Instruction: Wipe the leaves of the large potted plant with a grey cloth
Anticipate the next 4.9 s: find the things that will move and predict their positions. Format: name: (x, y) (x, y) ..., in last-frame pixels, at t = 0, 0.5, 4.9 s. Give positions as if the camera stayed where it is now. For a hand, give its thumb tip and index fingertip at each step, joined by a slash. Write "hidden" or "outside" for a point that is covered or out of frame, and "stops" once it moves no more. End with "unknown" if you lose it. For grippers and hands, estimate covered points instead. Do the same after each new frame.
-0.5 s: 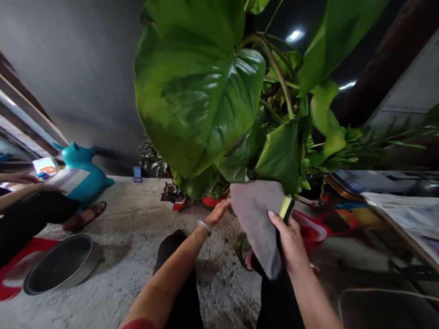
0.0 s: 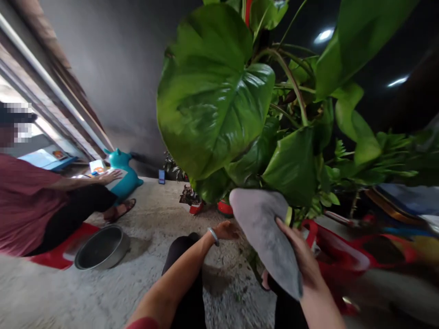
grey and yellow-green cloth: (268, 233) (254, 250) (337, 171)
right hand: (274, 216)/(272, 212) (245, 255)/(250, 242) (275, 197)/(267, 194)

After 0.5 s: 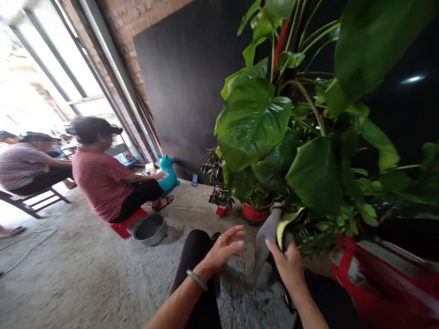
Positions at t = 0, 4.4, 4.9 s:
grey and yellow-green cloth: (276, 240) (329, 162) (318, 226)
left hand: (243, 240)/(244, 228) (300, 160)/(307, 142) (326, 215)/(329, 197)
right hand: (266, 241)/(272, 234) (300, 199)/(292, 197) (334, 213)/(322, 210)

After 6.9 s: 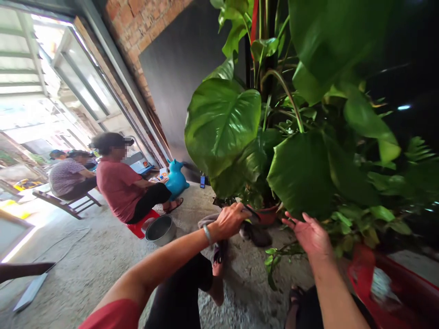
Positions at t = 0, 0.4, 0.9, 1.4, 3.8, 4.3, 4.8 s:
grey and yellow-green cloth: (241, 226) (231, 212) (259, 219) (264, 252) (304, 275) (312, 259) (320, 273)
left hand: (240, 215)/(251, 211) (246, 205)/(252, 203) (259, 213)/(256, 207) (266, 223)/(261, 236) (309, 271)/(311, 264) (306, 258)/(319, 253) (304, 266)/(317, 272)
right hand: (301, 213)/(302, 210) (296, 212)/(298, 212) (330, 223)/(334, 221) (281, 233)/(290, 222) (330, 239)/(331, 242) (328, 236)/(329, 241) unknown

